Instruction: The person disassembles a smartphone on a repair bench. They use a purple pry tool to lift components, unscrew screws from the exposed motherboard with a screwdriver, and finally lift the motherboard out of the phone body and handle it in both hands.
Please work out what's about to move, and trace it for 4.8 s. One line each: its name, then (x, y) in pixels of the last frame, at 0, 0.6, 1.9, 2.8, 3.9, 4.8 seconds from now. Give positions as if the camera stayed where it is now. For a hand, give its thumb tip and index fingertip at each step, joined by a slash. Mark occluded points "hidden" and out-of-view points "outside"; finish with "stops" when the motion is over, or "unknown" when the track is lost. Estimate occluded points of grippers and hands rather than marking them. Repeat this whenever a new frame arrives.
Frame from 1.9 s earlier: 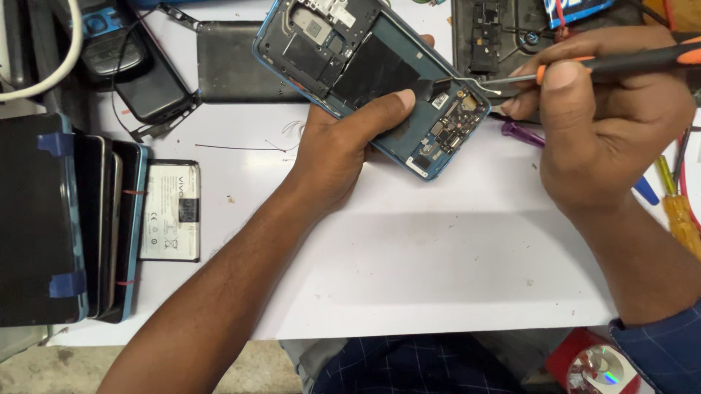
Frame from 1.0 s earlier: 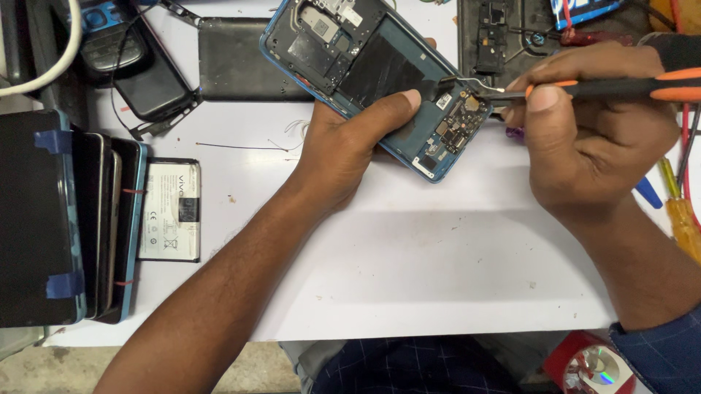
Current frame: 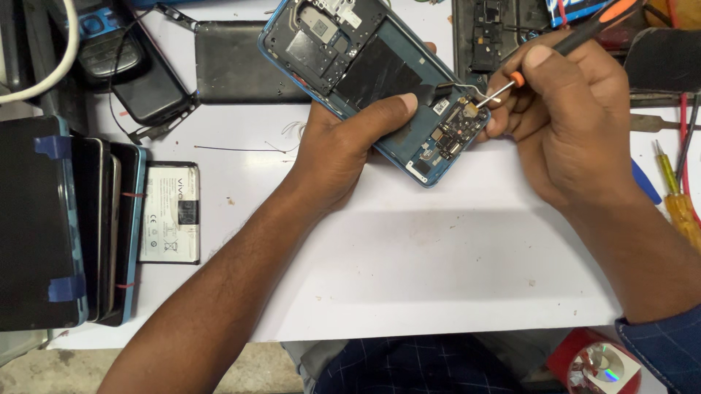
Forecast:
opened blue smartphone body: (372, 78) (372, 76) (377, 84) (374, 93) (409, 188) (406, 198)
black and orange screwdriver: (570, 43) (608, 44) (525, 91) (565, 63) (551, 95) (552, 96)
small phone circuit board: (459, 126) (457, 123) (464, 151) (491, 75) (473, 88) (482, 86)
left hand: (405, 106)/(420, 58) (405, 102)/(417, 72) (409, 119)/(416, 82) (379, 81)/(387, 74) (401, 183)/(401, 160) (439, 162)/(431, 151)
right hand: (542, 56)/(520, 83) (578, 62)/(560, 68) (481, 154)/(488, 134) (518, 67)/(525, 67) (504, 71)/(505, 106) (513, 77)/(511, 121)

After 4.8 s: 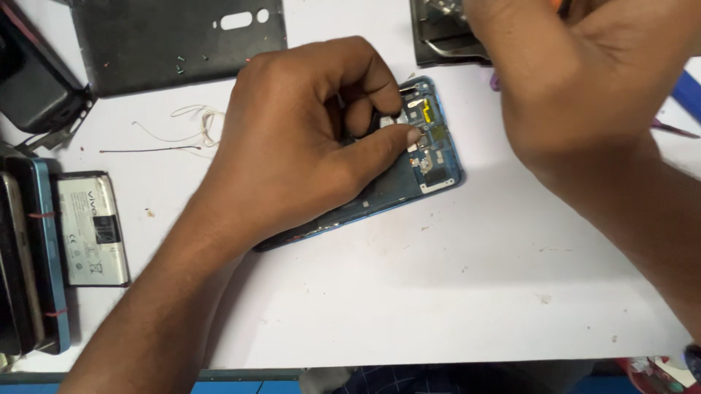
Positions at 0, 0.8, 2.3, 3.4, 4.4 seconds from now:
opened blue smartphone body: (356, 188) (310, 184) stops
black and orange screwdriver: (561, 5) (481, 26) (476, 11) (447, 43) (442, 9)
small phone circuit board: (446, 9) (394, 56) (384, 82) outside outside
left hand: (397, 135)/(381, 121) (344, 61)/(340, 73) (351, 138)/(342, 54) (272, 55)/outside (241, 27)/outside
right hand: outside/(497, 59) (427, 24)/(435, 35) (431, 96)/(432, 21) (476, 53)/(470, 15) outside

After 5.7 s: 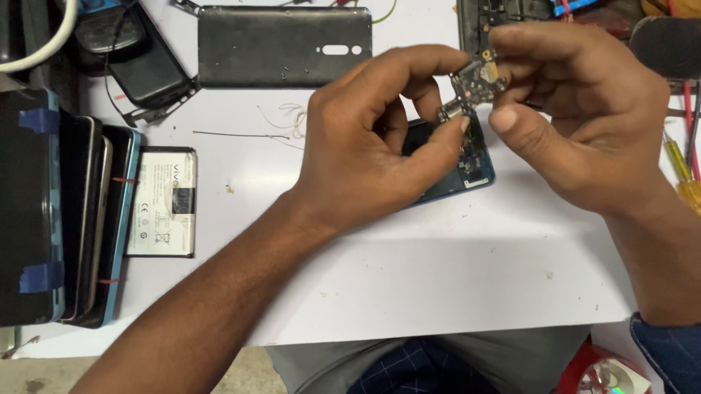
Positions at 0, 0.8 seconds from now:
small phone circuit board: (475, 84) (480, 130)
left hand: (458, 124)/(460, 61) (494, 186)/(492, 77)
right hand: (494, 108)/(504, 40) (515, 104)/(510, 76)

